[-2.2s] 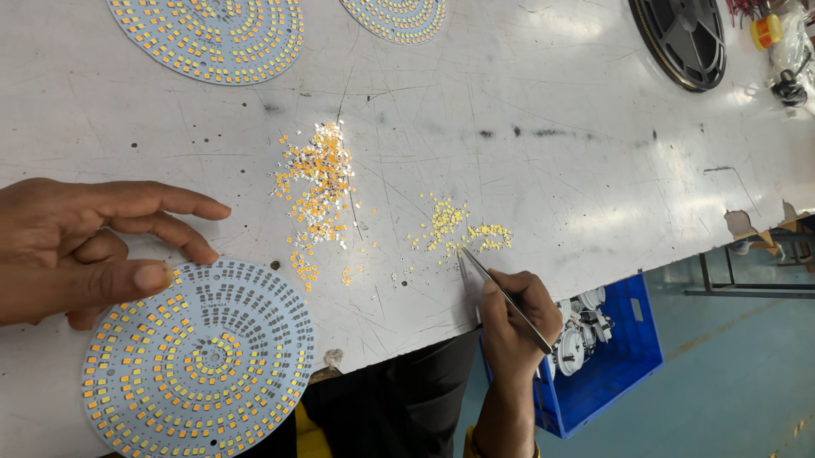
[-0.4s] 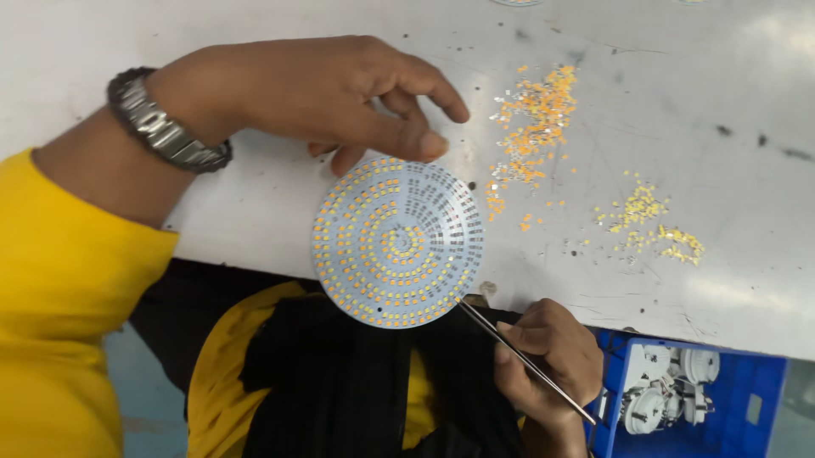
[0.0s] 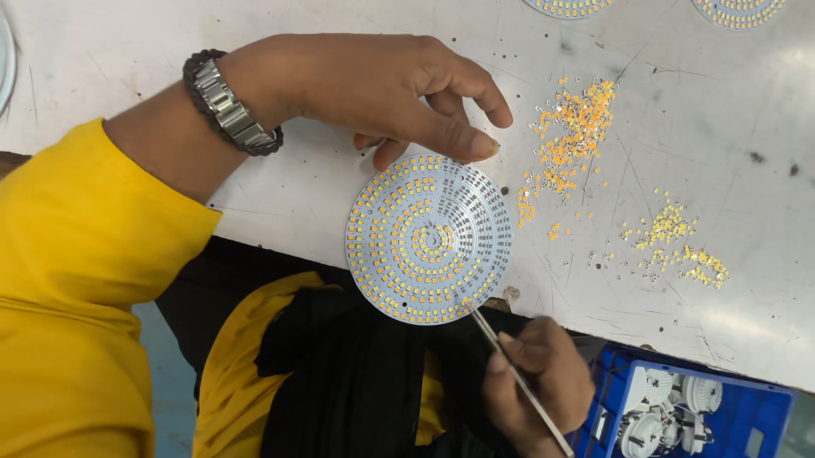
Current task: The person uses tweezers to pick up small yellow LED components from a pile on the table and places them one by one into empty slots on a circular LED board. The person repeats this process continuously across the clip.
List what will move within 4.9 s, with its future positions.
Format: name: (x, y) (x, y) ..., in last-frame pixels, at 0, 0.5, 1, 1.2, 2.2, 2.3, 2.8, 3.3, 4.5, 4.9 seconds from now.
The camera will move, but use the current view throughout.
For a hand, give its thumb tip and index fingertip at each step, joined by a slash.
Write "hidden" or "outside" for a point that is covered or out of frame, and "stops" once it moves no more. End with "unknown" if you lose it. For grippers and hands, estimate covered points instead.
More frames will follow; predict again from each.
metal tweezers: (520, 380) (500, 373) (635, 338) (616, 325) (507, 366) (508, 364) (606, 305) (589, 302) (604, 312) (593, 303)
right hand: (493, 342)/(510, 344) (479, 341)/(492, 341) (620, 310)/(626, 309) (599, 297)/(605, 295) (486, 335)/(502, 338) (484, 332)/(500, 336) (582, 282)/(589, 277) (569, 279)/(581, 271) (578, 289)/(590, 279) (566, 284)/(585, 270)

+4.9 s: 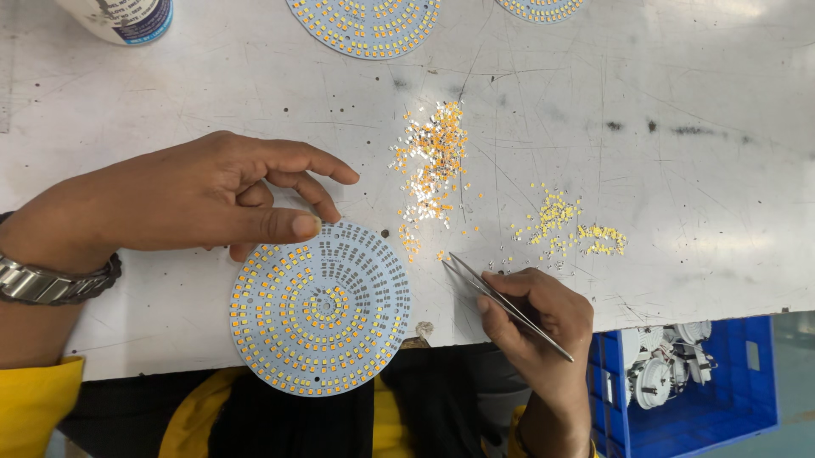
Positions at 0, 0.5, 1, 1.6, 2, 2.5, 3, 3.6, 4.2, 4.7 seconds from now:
metal tweezers: (511, 308) (513, 314) (519, 311) (509, 316) (469, 377) (468, 364) (463, 372) (517, 317) (507, 316) (485, 345)
right hand: (483, 296)/(495, 278) (484, 303)/(496, 288) (490, 296)/(499, 284) (484, 303)/(496, 290) (441, 362)/(453, 350) (435, 357)/(448, 340) (430, 361)/(446, 347) (486, 306)/(493, 292) (480, 303)/(488, 288) (453, 341)/(462, 325)

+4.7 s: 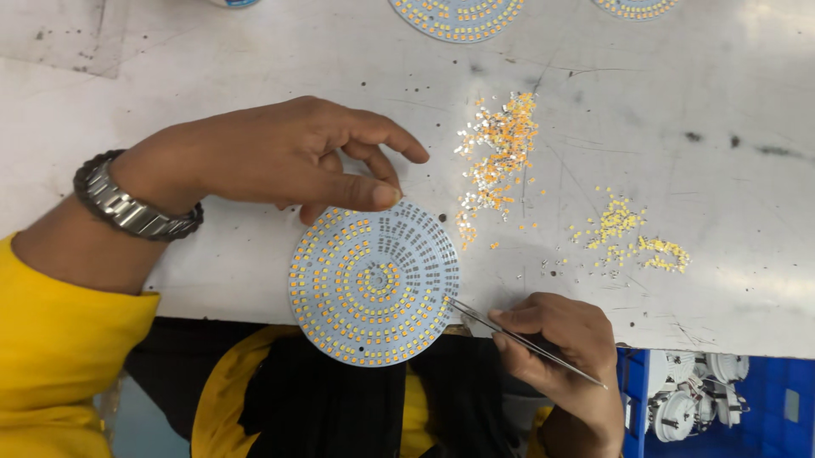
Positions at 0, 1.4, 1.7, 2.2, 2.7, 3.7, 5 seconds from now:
metal tweezers: (527, 343) (537, 312) (550, 305) (539, 308) (522, 319) (564, 296) (535, 350)
right hand: (494, 335)/(505, 320) (506, 303)/(516, 281) (518, 292)/(528, 273) (511, 297)/(522, 276) (495, 318)/(497, 301) (534, 286)/(542, 272) (502, 343)/(510, 325)

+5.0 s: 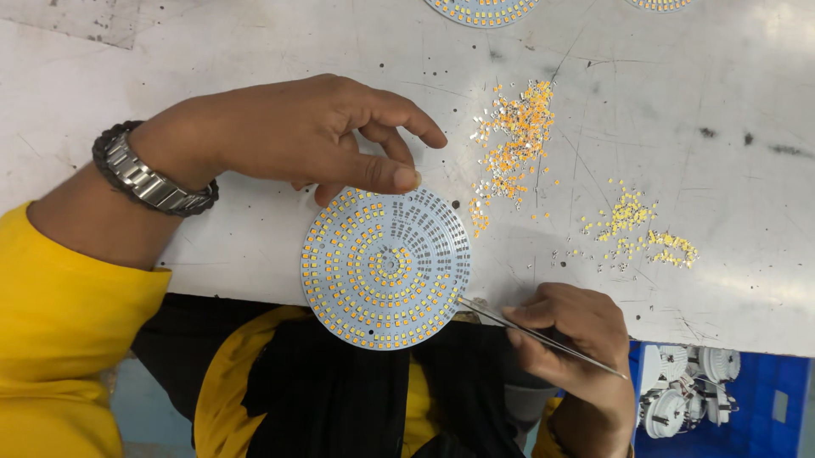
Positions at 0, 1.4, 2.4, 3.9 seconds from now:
metal tweezers: (542, 338) (541, 309) (512, 293) (567, 289)
left hand: (414, 188)/(435, 144) (415, 192)/(438, 146) (402, 180)/(430, 126) (340, 336)/(366, 315)
right hand: (509, 331)/(518, 314) (512, 295)/(522, 280) (483, 288)/(496, 264) (542, 272)/(546, 261)

